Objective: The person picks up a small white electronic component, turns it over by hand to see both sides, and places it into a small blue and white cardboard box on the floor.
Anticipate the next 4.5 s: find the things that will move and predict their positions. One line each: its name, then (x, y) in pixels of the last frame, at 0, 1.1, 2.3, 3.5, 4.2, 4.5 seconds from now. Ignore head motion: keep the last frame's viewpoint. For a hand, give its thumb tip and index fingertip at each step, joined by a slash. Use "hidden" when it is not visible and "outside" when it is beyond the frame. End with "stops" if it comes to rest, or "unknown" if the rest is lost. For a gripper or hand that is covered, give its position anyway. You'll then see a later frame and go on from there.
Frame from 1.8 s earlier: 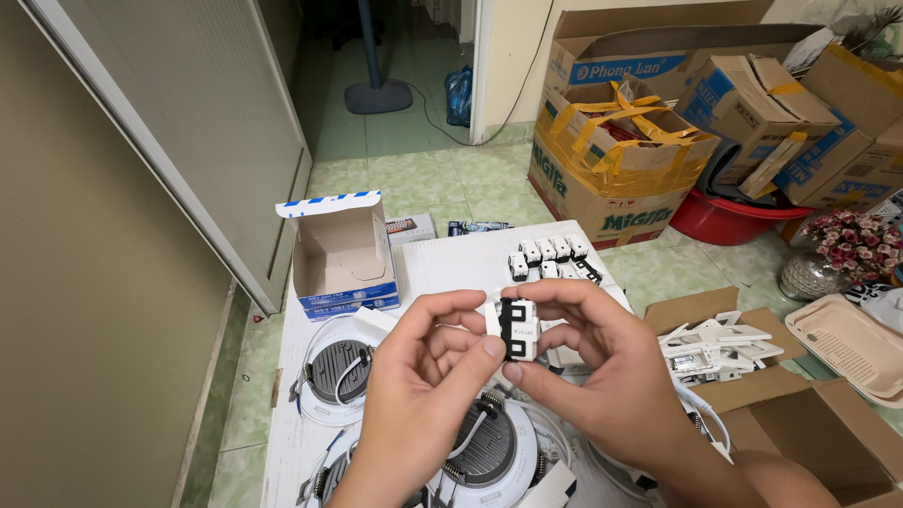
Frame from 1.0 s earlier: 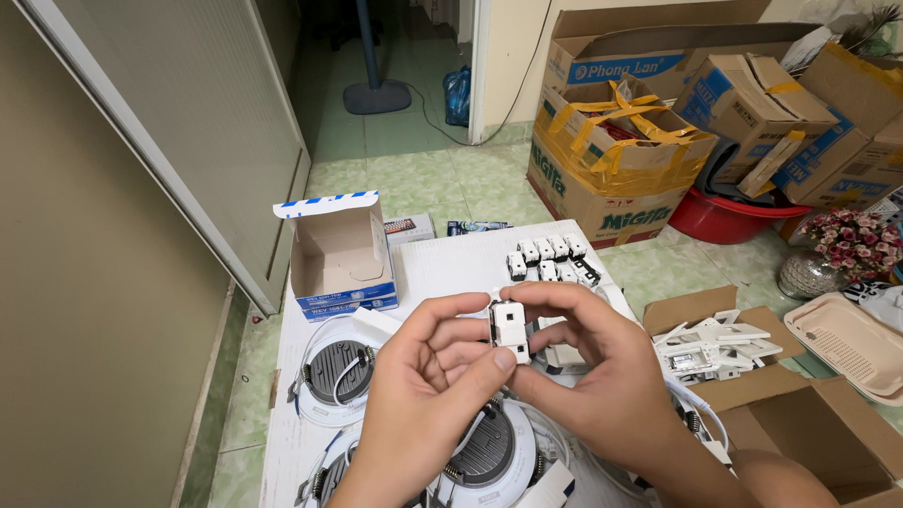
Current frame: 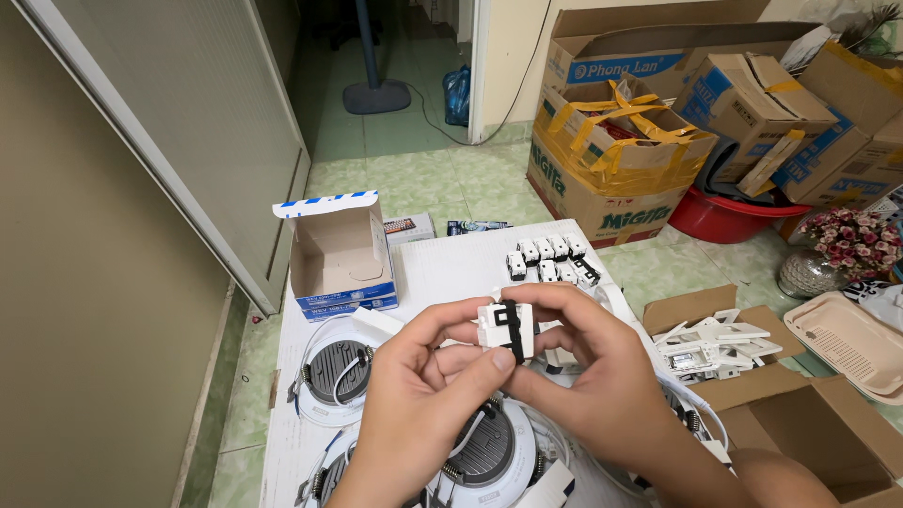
white and black switch module: (506, 330) (510, 336) (496, 349) (329, 273) hidden hidden
left hand: (504, 359)/(492, 307) (485, 346)/(505, 329) (483, 335)/(500, 334) (288, 304)/(268, 297) (306, 291)/(295, 272) (309, 289)/(296, 272)
right hand: (499, 365)/(503, 297) (502, 373)/(511, 300) (488, 385)/(493, 311) (343, 294)/(331, 254) (321, 270)/(326, 253) (318, 264)/(320, 257)

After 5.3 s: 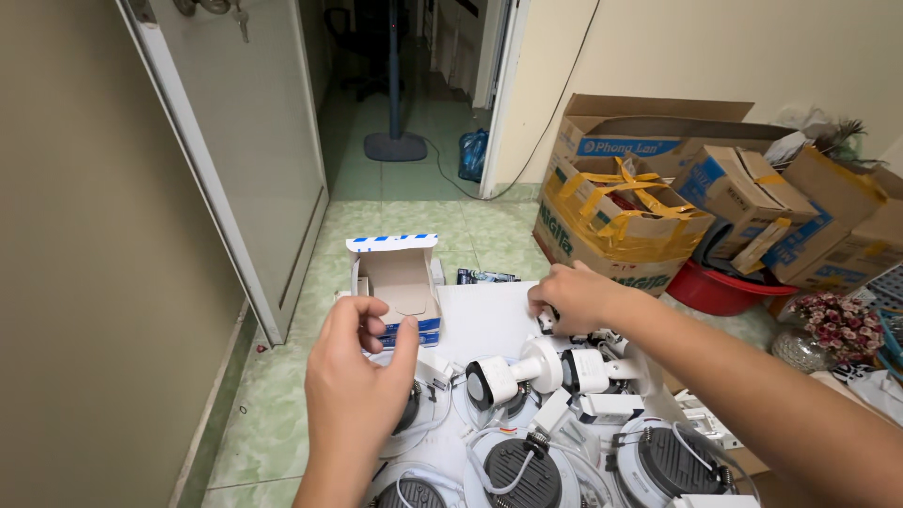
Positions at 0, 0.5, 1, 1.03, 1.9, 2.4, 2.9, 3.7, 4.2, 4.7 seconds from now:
white and black switch module: (546, 319) (534, 319) (566, 361) (566, 363) (575, 375) stops
left hand: (407, 326)/(385, 323) (529, 374)/(520, 313) (571, 394)/(556, 344) (573, 395)/(556, 341) (581, 404)/(569, 340) (579, 403)/(570, 346) (580, 408)/(582, 358) (586, 415)/(567, 350) (581, 412)/(570, 346) (584, 402)/(572, 352)
right hand: (554, 328)/(536, 316) (560, 320)/(527, 316) (583, 362)/(544, 339) (584, 367)/(547, 337) (576, 407)/(562, 346) (582, 408)/(563, 347) (585, 399)/(560, 356) (592, 406)/(567, 346) (579, 408)/(566, 356) (577, 413)/(562, 354)

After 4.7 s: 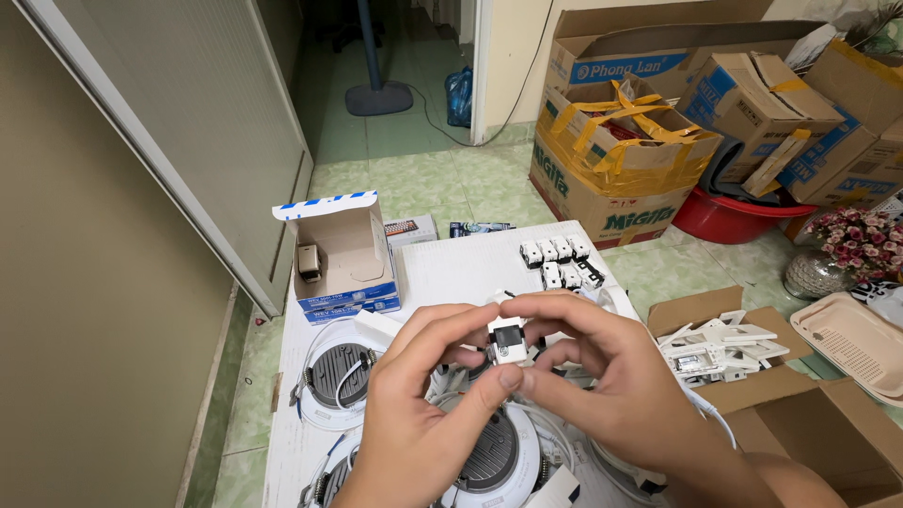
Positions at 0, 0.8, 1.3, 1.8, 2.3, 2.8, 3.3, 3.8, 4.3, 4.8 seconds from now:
left hand: (513, 366)/(501, 310) (505, 368)/(491, 299) (511, 368)/(494, 299) (513, 372)/(499, 303) (513, 371)/(489, 306) (496, 368)/(487, 308) (487, 358)/(478, 326) (500, 370)/(479, 318) stops

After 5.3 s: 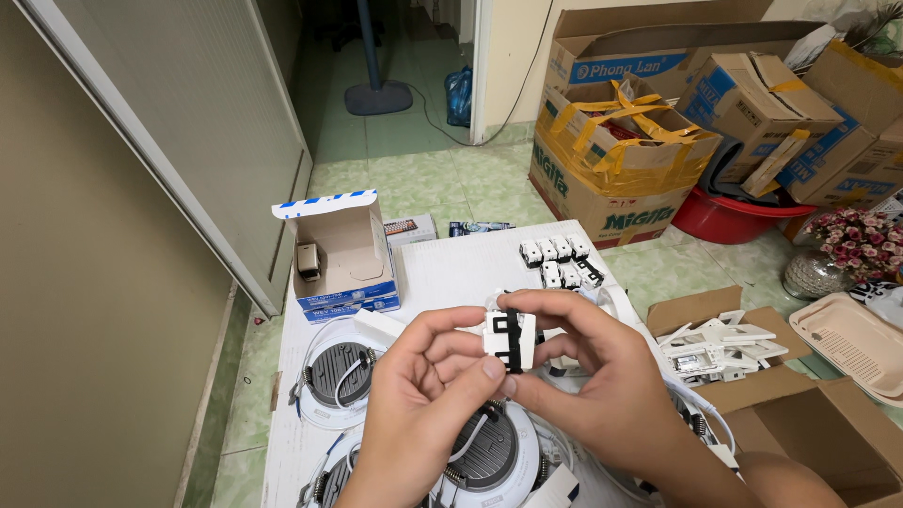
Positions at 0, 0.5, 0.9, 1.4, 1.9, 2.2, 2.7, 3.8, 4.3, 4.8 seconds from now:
white and black switch module: (509, 340) (513, 340) (513, 344) (492, 364) (499, 350) (494, 357) (494, 353) (326, 259) (320, 256) (310, 255)
left hand: (494, 364)/(487, 318) (491, 359)/(496, 327) (488, 360)/(505, 335) (478, 343)/(497, 347) (500, 375)/(505, 335) (481, 349)/(496, 339) (493, 371)/(493, 340) (299, 296)/(270, 279) (316, 288)/(298, 271) (314, 286)/(292, 269)
right hand: (498, 378)/(501, 305) (500, 382)/(513, 306) (506, 377)/(512, 307) (496, 395)/(487, 331) (502, 381)/(495, 316) (485, 391)/(490, 321) (487, 389)/(487, 320) (339, 275)/(331, 245) (338, 269)/(337, 246) (329, 262)/(333, 243)

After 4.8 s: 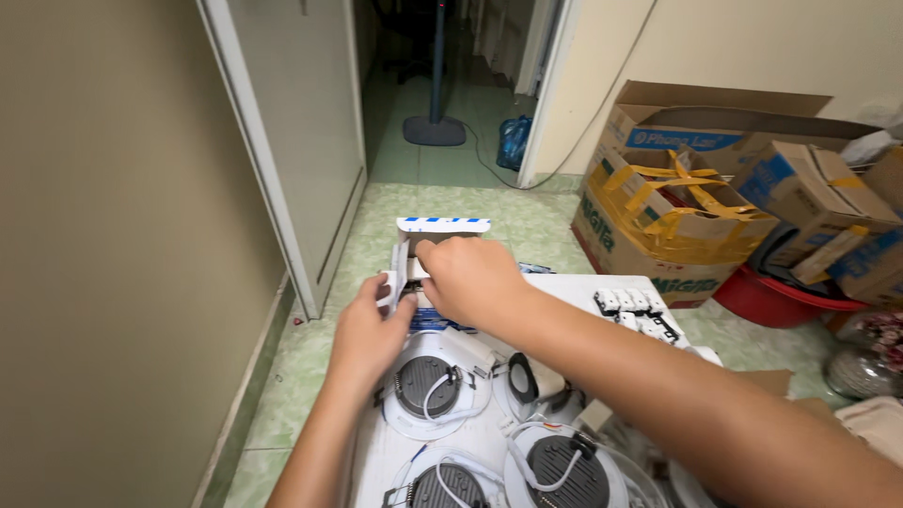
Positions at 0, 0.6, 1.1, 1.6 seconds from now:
white and black switch module: (607, 302) (607, 299) (579, 286) (619, 386)
left hand: (412, 297)/(387, 278) (423, 300)/(365, 293) (503, 335)/(489, 332) (643, 422)/(631, 339)
right hand: (436, 277)/(439, 261) (619, 308)/(593, 282) (584, 284)/(571, 276) (613, 337)/(575, 392)

